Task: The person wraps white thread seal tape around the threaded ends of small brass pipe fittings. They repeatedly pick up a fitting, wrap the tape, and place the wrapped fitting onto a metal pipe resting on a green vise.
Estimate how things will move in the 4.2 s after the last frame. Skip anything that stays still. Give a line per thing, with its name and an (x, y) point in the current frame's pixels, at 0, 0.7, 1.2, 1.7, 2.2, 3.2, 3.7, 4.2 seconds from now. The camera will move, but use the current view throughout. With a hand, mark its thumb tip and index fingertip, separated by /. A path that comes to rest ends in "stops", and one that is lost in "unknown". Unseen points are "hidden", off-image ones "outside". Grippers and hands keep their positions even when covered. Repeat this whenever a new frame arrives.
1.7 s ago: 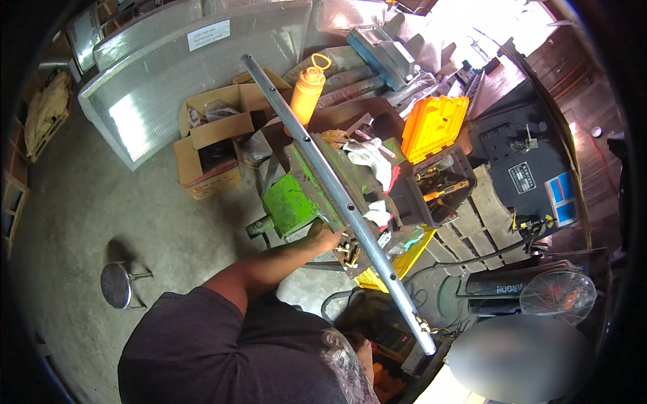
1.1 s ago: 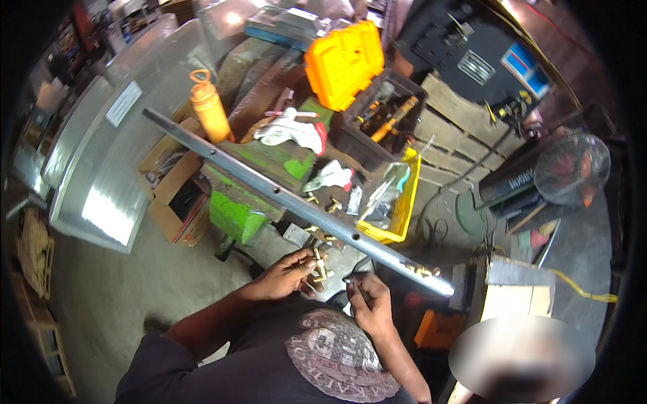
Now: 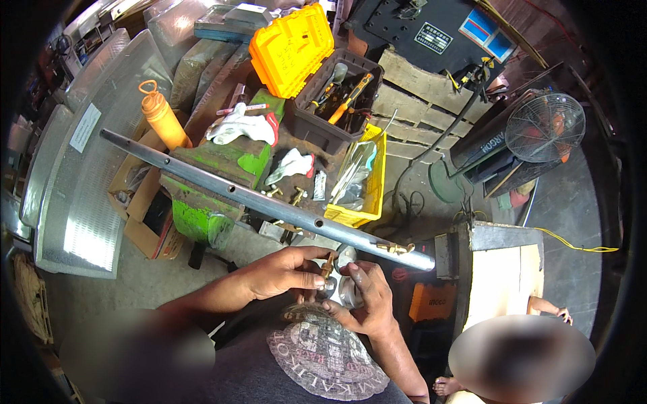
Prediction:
small brass pipe fitting: (328, 267) (329, 256) (329, 261) (328, 266) (324, 276) (336, 269) (341, 275) (341, 257)
roll of white thread seal tape: (349, 291) (344, 278) (344, 286) (346, 280) (350, 279) (356, 286) (363, 288) (357, 294)
left hand: (322, 282)/(337, 255) (327, 287)/(330, 276) (320, 276)/(324, 272) (321, 280)/(339, 258) (333, 277)/(344, 276) (332, 276)/(342, 264) (335, 288)/(344, 268) (336, 274)/(341, 248)
right hand: (325, 303)/(349, 261) (320, 296)/(352, 237) (329, 289)/(332, 271) (336, 289)/(334, 274) (339, 290)/(335, 274) (342, 290)/(340, 274) (350, 293)/(358, 278) (344, 299)/(358, 274)

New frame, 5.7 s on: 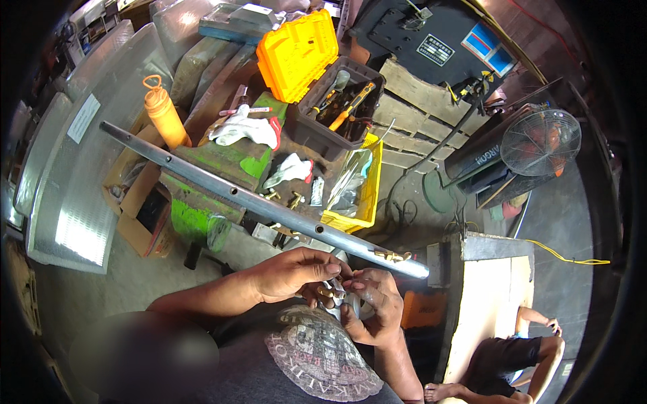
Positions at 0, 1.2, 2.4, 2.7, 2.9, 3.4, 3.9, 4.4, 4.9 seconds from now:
small brass pipe fitting: (327, 293) (324, 297) (334, 272) (330, 263) (327, 263) (316, 264) (308, 251) (313, 268) (320, 279)
roll of white thread seal tape: (359, 303) (357, 310) (348, 308) (347, 306) (339, 301) (334, 301) (337, 308) (337, 307) (342, 306)
left hand: (333, 267)/(348, 272) (331, 277)/(347, 276) (327, 295)/(331, 269) (331, 289)/(331, 239) (329, 287)/(332, 245) (327, 279)/(323, 257) (312, 267)/(311, 244) (321, 285)/(318, 257) (323, 284)/(331, 270)
right hand: (343, 306)/(351, 286) (342, 314)/(348, 292) (332, 313)/(343, 286) (333, 310)/(341, 290) (332, 307)/(336, 291) (328, 306)/(345, 269) (324, 313)/(335, 283) (327, 316)/(341, 282) (339, 314)/(347, 277)

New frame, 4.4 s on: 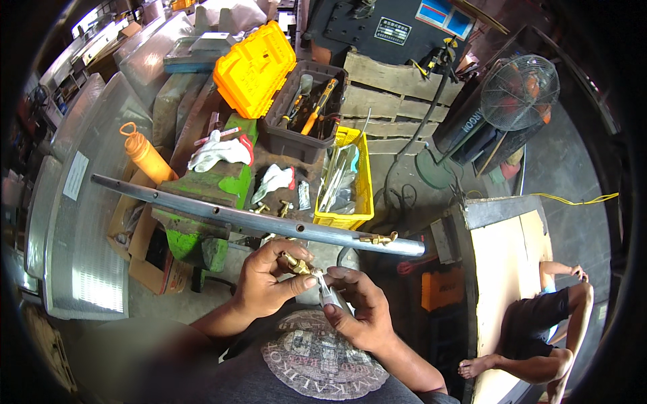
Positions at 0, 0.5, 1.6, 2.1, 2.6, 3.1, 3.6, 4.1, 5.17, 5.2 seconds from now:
small brass pipe fitting: (298, 266) (309, 275) (315, 283) (319, 275) (322, 283) (308, 290) (268, 231) (293, 239) (294, 286) (290, 285)
roll of white thread seal tape: (332, 300) (334, 298) (339, 320) (342, 273) (347, 230) (334, 260) (335, 280) (321, 289) (340, 243) (335, 247)
left hand: (310, 281)/(300, 255) (314, 281)/(316, 265) (307, 289)/(318, 273) (316, 285)/(324, 265) (323, 302)/(328, 262) (315, 313)/(309, 281) (286, 255)/(263, 215) (306, 252)/(295, 221) (309, 299)/(296, 276) (307, 298)/(290, 275)
right hand: (323, 310)/(330, 275) (332, 306)/(333, 269) (341, 361)/(325, 326) (350, 300)/(345, 285) (344, 252)/(357, 241) (337, 264)/(326, 257) (322, 309)/(326, 288) (329, 326)/(325, 299) (326, 252)/(337, 248) (326, 257)/(336, 250)

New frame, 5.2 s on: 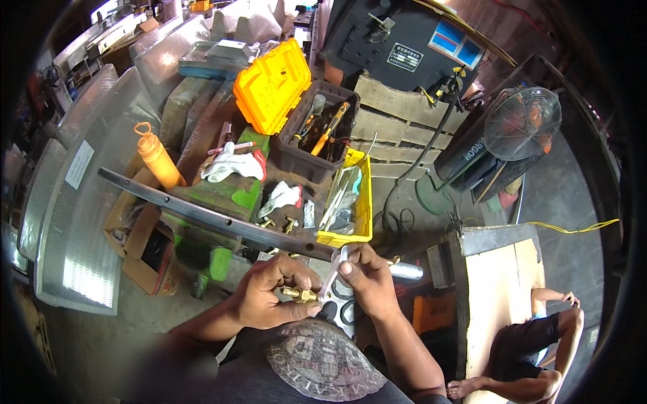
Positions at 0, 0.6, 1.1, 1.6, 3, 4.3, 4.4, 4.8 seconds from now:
small brass pipe fitting: (301, 295) (270, 255) (276, 262) (280, 261) (274, 255) (312, 248) (315, 247) (318, 250)
roll of white thread seal tape: (342, 263) (344, 288) (368, 305) (364, 295) (367, 298) (368, 318) (366, 312) (356, 303)
left hand: (316, 308)/(302, 286) (294, 261)/(283, 250) (296, 276)/(289, 258) (300, 271)/(296, 258) (296, 258)/(297, 242) (314, 254)/(317, 236) (315, 255)/(320, 237) (319, 259)/(324, 240)
right hand: (333, 271)/(342, 265) (343, 312)/(349, 286) (355, 324)/(366, 308) (352, 309)/(352, 283) (356, 311)/(354, 286) (370, 339)/(356, 331) (359, 346)/(355, 322) (357, 320)/(365, 315)

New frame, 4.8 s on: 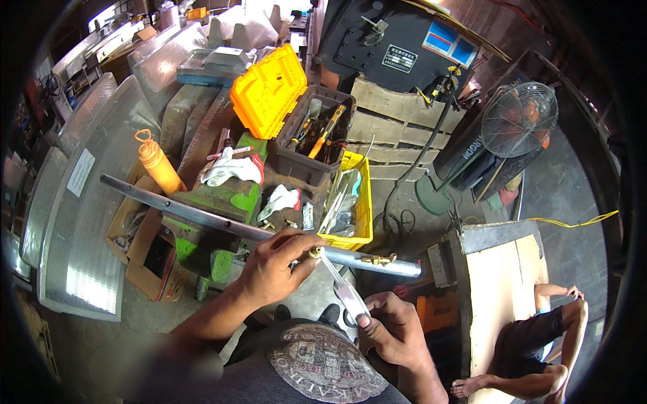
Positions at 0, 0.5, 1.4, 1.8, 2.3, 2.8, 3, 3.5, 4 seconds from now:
small brass pipe fitting: (314, 252) (323, 260) (318, 256) (317, 253) (323, 264) (336, 274) (341, 278) (338, 270) (344, 280)
roll of white thread seal tape: (353, 304) (342, 306) (354, 310) (344, 291) (349, 286) (363, 291) (369, 278) (364, 262) (363, 251)
left hand: (315, 262)/(320, 242) (325, 270)/(326, 249) (321, 265)/(323, 245) (321, 265)/(322, 242) (326, 271)/(331, 251) (330, 293)/(350, 261) (336, 293)/(346, 245) (337, 295)/(337, 242) (345, 301)/(349, 261)
right hand: (355, 321)/(362, 316) (351, 308)/(352, 309) (374, 313)/(343, 318) (346, 319)/(341, 306) (355, 294)/(346, 297) (399, 294)/(355, 295) (370, 309)/(356, 292) (354, 288)/(351, 273) (349, 273)/(355, 266)

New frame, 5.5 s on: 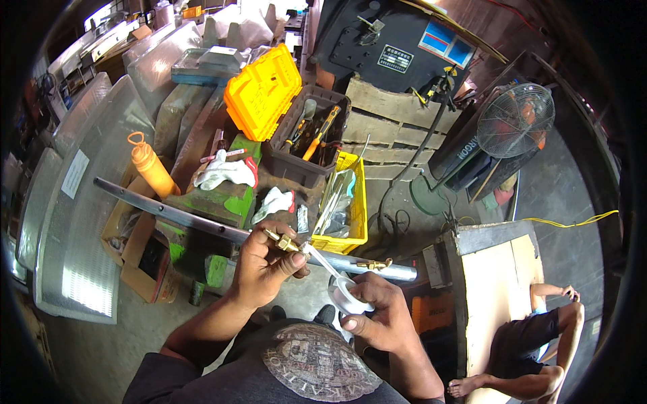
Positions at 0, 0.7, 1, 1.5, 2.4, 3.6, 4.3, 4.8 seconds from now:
small brass pipe fitting: (285, 242) (309, 265) (334, 286) (332, 317) (307, 295) (288, 246) (325, 287) (316, 288)
roll of white thread seal tape: (348, 297) (354, 310) (371, 265) (354, 261) (365, 267) (344, 303) (356, 319) (343, 324)
left hand: (301, 258)/(290, 235) (320, 276)/(316, 258) (331, 301)/(336, 278) (328, 317)/(338, 304) (322, 303)/(313, 283) (302, 256)/(290, 239) (316, 286)/(322, 273) (314, 283)/(317, 272)
right hand: (336, 329)/(345, 296) (340, 346)/(336, 315) (357, 297)/(344, 274) (350, 258)/(339, 267) (353, 272)/(367, 279) (337, 301)/(340, 295) (349, 297)/(341, 302) (338, 297)/(331, 304)

